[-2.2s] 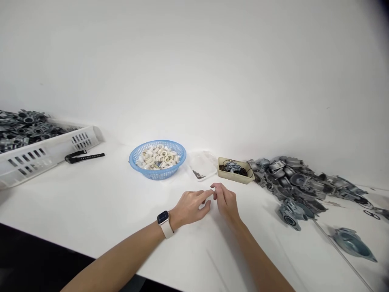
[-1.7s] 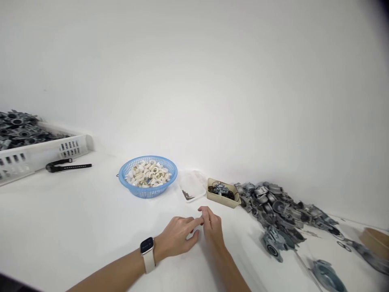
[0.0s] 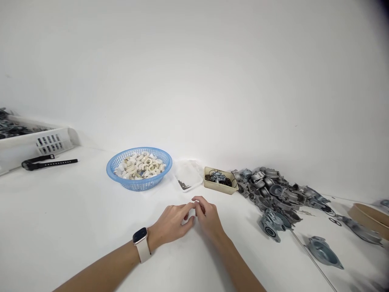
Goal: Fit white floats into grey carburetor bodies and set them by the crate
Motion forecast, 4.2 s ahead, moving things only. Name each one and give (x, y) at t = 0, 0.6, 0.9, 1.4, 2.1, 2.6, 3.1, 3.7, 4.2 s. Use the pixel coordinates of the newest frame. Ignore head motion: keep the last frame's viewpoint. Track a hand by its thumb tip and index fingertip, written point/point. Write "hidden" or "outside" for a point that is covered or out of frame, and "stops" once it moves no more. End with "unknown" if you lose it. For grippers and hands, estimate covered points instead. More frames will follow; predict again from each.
left hand: (191, 217)/(195, 210) (191, 218)/(195, 212) (191, 218)/(195, 213) (191, 217)/(193, 216) (190, 218)/(191, 216) stops
right hand: (197, 203)/(192, 203) (197, 203)/(192, 203) (196, 205)/(191, 205) (193, 207)/(189, 209) (192, 208)/(190, 212) (191, 208)/(193, 212) (192, 209)/(193, 218) (193, 210)/(189, 211) (193, 210)/(189, 211)

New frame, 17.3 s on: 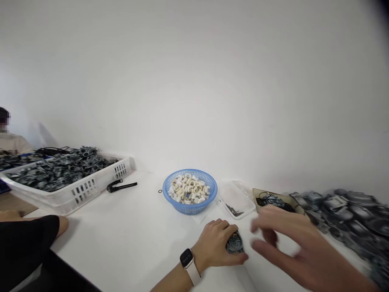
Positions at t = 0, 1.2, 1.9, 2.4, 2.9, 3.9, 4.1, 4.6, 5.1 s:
white plastic float: hidden (215, 202) (234, 237) (236, 233) (236, 232) (236, 236) (235, 236) (234, 239) (233, 240)
left hand: (248, 264)/(237, 236) (243, 257)/(233, 232) (238, 260)/(233, 241) (233, 229)/(234, 234) (233, 227)/(232, 233) (233, 239)/(232, 237) (228, 234)/(231, 234) (228, 224)/(230, 231) (230, 225)/(229, 237)

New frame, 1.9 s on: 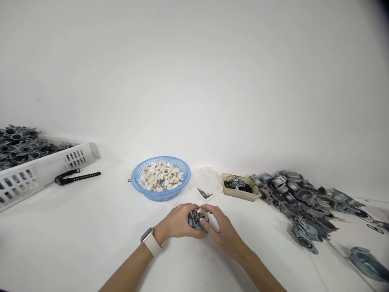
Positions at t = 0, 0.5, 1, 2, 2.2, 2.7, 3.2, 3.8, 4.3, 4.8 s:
grey carburetor body: (196, 220) (197, 223) (199, 223) (199, 224) (199, 223) (197, 222) (199, 222) stops
left hand: (204, 235)/(202, 219) (201, 209)/(202, 213) (202, 208)/(201, 212) (201, 218)/(201, 216) (197, 214)/(200, 214) (198, 205)/(199, 211) (200, 206)/(198, 216) (194, 197)/(193, 208) (206, 229)/(205, 212) (207, 236)/(208, 216)
right hand: (204, 220)/(201, 208) (207, 219)/(204, 205) (211, 207)/(209, 198) (206, 217)/(203, 208) (206, 218)/(204, 209) (207, 222)/(204, 211) (203, 234)/(201, 206) (209, 227)/(204, 207) (202, 235)/(199, 210) (209, 214)/(206, 205)

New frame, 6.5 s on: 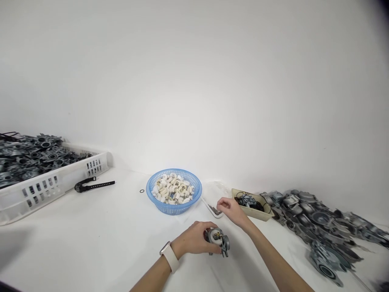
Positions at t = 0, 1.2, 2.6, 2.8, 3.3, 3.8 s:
small metal pin: (217, 207) (222, 230) (221, 230) (221, 230) hidden hidden
left hand: (221, 253)/(221, 236) (219, 245)/(219, 234) stops
right hand: (218, 207)/(217, 210) (222, 227)/(221, 231) (222, 227)/(223, 231) (221, 226)/(223, 231) (219, 226)/(219, 232) (219, 226)/(219, 230)

